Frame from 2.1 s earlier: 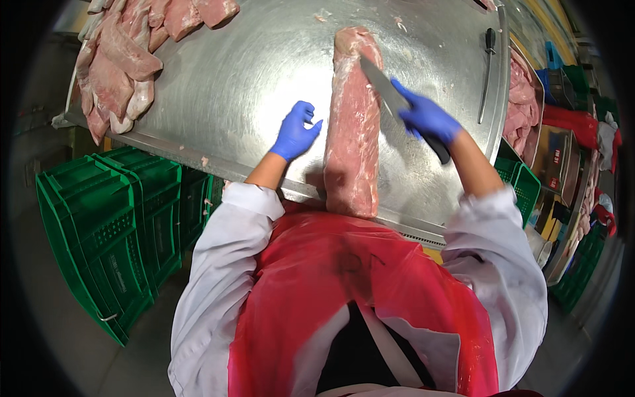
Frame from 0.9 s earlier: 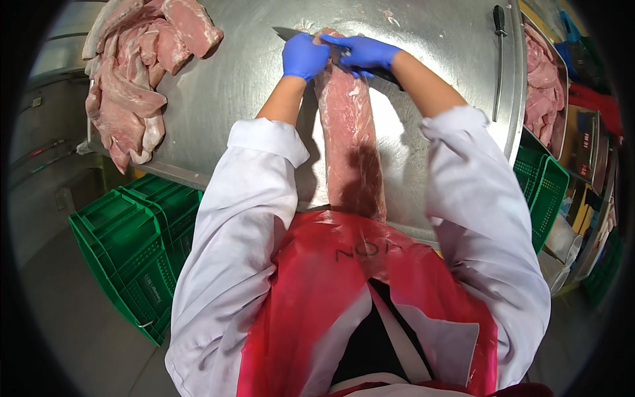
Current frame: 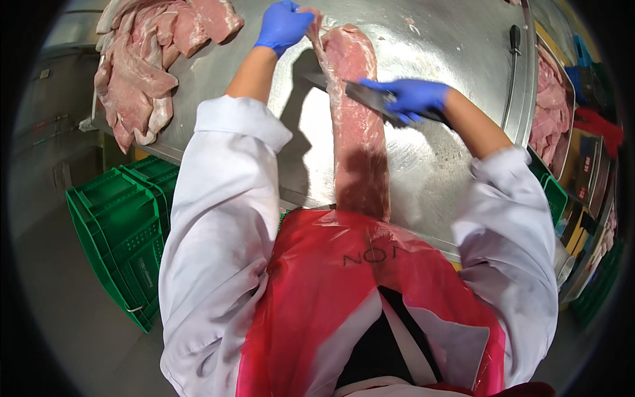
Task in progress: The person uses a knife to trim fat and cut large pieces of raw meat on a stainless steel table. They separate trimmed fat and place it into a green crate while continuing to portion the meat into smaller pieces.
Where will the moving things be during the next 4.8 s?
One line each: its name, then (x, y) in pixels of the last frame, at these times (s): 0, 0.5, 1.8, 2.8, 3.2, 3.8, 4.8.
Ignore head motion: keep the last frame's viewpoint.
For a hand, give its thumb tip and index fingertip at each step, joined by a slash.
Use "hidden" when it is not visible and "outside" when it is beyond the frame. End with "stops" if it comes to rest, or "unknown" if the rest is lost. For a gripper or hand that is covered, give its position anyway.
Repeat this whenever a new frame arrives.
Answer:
large black-handled knife: (375, 99) (383, 153) (470, 241) (464, 219) (462, 231) (425, 99) (399, 93)
long pork loin: (358, 121) (358, 121) (375, 140) (380, 107) (334, 85) (354, 98) (359, 102)
thin fatty meat strip: (317, 42) (294, 56) hidden hidden hidden hidden hidden
left hand: (309, 17)/(303, 18) (253, 4)/(251, 11) (373, 166)/(394, 149) (393, 123)/(386, 77) (365, 62)/(360, 42) (397, 67)/(403, 41) (393, 71)/(397, 37)
right hand: (387, 105)/(359, 80) (396, 159)/(366, 134) (462, 252)/(482, 232) (460, 232)/(481, 211) (454, 240)/(475, 218) (419, 112)/(433, 90) (396, 107)/(409, 81)

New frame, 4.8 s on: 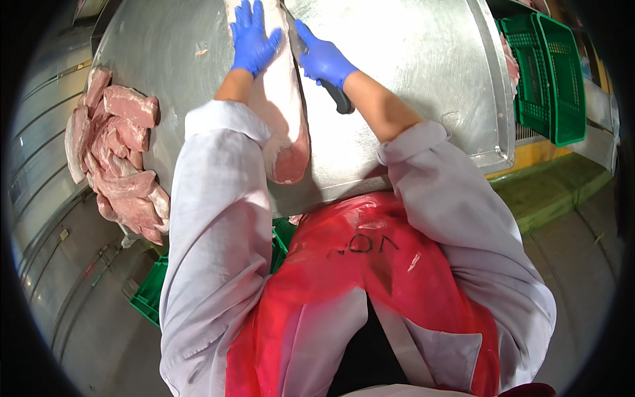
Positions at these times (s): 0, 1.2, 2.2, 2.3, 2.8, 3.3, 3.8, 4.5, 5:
large black-handled knife: (300, 48) (296, 75) (402, 189) (447, 176) (503, 143) (448, 68) (259, 146) (305, 171) (263, 221)
long pork loin: (278, 84) (274, 100) (244, 57) (231, 63) (272, 95) (268, 110) stops
long thick meat strip: hidden (283, 40) (263, 46) (253, 54) (321, 91) (315, 105) (222, 179) (200, 231) (190, 318)
left hand: (283, 33)/(258, 4) (287, 110)/(255, 74) (251, 82)/(224, 67) (238, 79)/(224, 69) (248, 112)/(246, 93) (314, 127)/(312, 126) (185, 186)/(182, 176) (161, 241)/(159, 233) (174, 334)/(162, 326)
right hand: (306, 62)/(302, 29) (300, 89)/(291, 56) (416, 212)/(405, 171) (450, 201)/(454, 157) (500, 157)/(511, 115) (452, 88)/(446, 44) (266, 157)/(247, 128) (317, 168)/(280, 168) (279, 213)/(250, 217)

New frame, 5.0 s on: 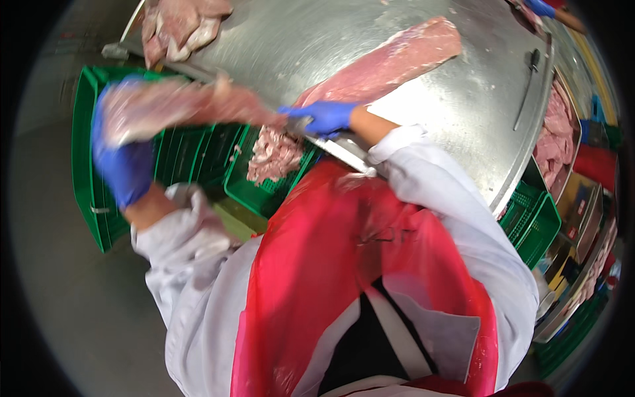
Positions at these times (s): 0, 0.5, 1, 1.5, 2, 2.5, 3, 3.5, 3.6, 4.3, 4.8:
large black-handled knife: (296, 123) (443, 67) (460, 81) (468, 85) (449, 93) (474, 98) (450, 60) (453, 73) (446, 59) (445, 60) (420, 50)
long pork loin: (382, 71) (382, 71) (406, 58) (404, 63) (400, 59) (405, 65) (403, 68) (379, 71) stops
long thick meat strip: (189, 102) (253, 163) hidden hidden hidden hidden hidden hidden hidden hidden hidden
small meat trimming: hidden hidden hidden hidden hidden hidden (428, 28) (424, 20) (434, 20) (420, 8) (343, 43)
left hand: (128, 109)/(127, 87) (202, 148)/(190, 133) (432, 25)/(429, 18) (433, 24)/(430, 23) (397, 2)/(394, 2) (432, 29)/(422, 28) (433, 30)/(424, 31) (432, 12)/(424, 13) (439, 17)/(432, 17) outside outside
right hand: (316, 130)/(289, 110) (442, 77)/(451, 54) (457, 89)/(476, 76) (461, 90)/(482, 80) (452, 100)/(452, 78) (471, 109)/(486, 93) (455, 69)/(454, 47) (460, 79)/(450, 51) (453, 69)/(444, 42) (455, 71)/(438, 45) (438, 68)/(421, 43)

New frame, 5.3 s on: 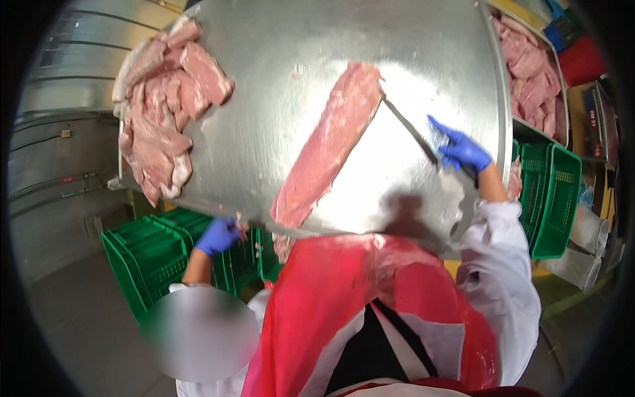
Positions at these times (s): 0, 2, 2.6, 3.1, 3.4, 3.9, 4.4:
large black-handled knife: (429, 149) (365, 130) (367, 183) (435, 177) (453, 206) (471, 233) (361, 144)
long pork loin: (329, 142) (329, 142) (329, 142) (329, 142) (340, 124) (361, 122) (359, 131)
narrow meat trimming: hidden (325, 105) (265, 152) hidden hidden hidden hidden
left hand: (240, 224)/(240, 224) (318, 82)/(320, 80) (243, 171)/(240, 170) (279, 221)/(260, 207) (348, 146)/(321, 105) (356, 135)/(387, 111) (328, 200)/(330, 184)
right hand: (439, 151)/(430, 121) (380, 134)/(354, 112) (391, 195)/(366, 169) (438, 203)/(442, 168) (451, 227)/(463, 192) (461, 254)/(481, 228) (374, 156)/(361, 128)

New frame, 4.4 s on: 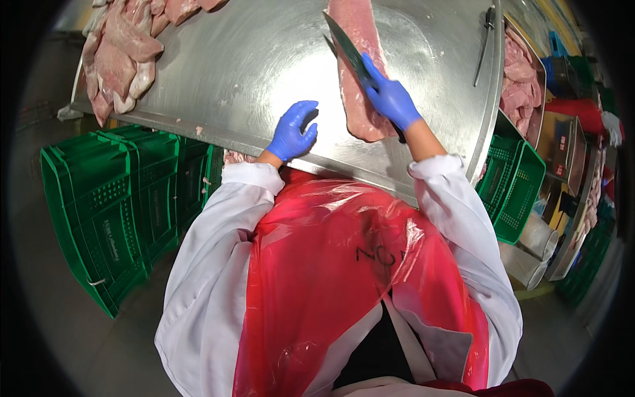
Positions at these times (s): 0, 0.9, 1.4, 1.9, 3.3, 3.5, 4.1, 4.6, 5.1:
large black-handled knife: (361, 71) (389, 170) (346, 78) (368, 151) (369, 157) (353, 131) (445, 141) (470, 214) (472, 179)
long pork loin: (359, 62) (359, 62) (359, 62) (359, 62) (359, 62) (359, 62) (352, 64) (354, 46) (359, 70)
short meat trimming: hidden hidden (347, 93) (347, 110) (348, 128) (354, 134) hidden hidden hidden
left hand: (310, 123)/(316, 105) (343, 79)/(335, 81) (343, 94)/(341, 96) (336, 100)/(333, 101) (335, 115)/(335, 115) (331, 134)/(331, 135) (364, 57)/(313, 44) (356, 26)/(362, 24) (373, 98)/(375, 72)
right hand: (371, 86)/(366, 55) (399, 204)/(403, 164) (355, 109)/(354, 75) (371, 182)/(374, 146) (383, 176)/(370, 142) (365, 147)/(357, 120) (438, 159)/(458, 133) (458, 224)/(481, 215) (460, 193)/(484, 179)

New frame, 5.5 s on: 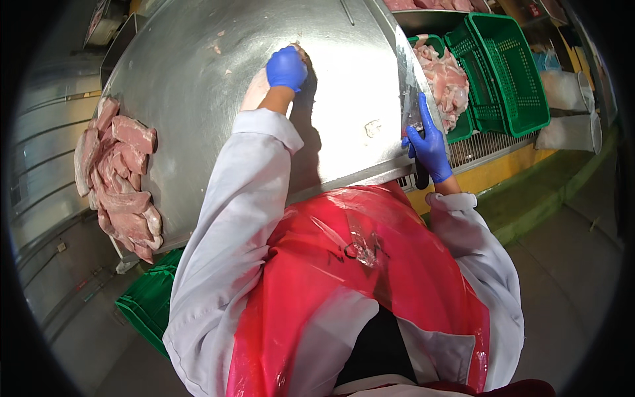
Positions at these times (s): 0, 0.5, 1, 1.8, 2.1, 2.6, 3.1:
large black-handled knife: (413, 119) (314, 63) (294, 61) (287, 86) (275, 92) (305, 112) (266, 124)
long pork loin: (260, 94) (269, 111) (268, 117) (253, 130) stops
long fat strip: hidden hidden (281, 54) (254, 58) (241, 65) (221, 77) (212, 79)
left hand: (302, 59)/(296, 57) (277, 66)/(273, 71) (283, 61)/(274, 64) (245, 44)/(246, 46) (224, 48)/(225, 50) (190, 57)/(193, 58) (184, 37)/(192, 48)
right hand: (410, 129)/(422, 95) (315, 73)/(314, 43) (298, 72)/(289, 47) (297, 95)/(276, 74) (290, 99)/(269, 79) (307, 114)/(279, 99) (285, 131)/(262, 111)

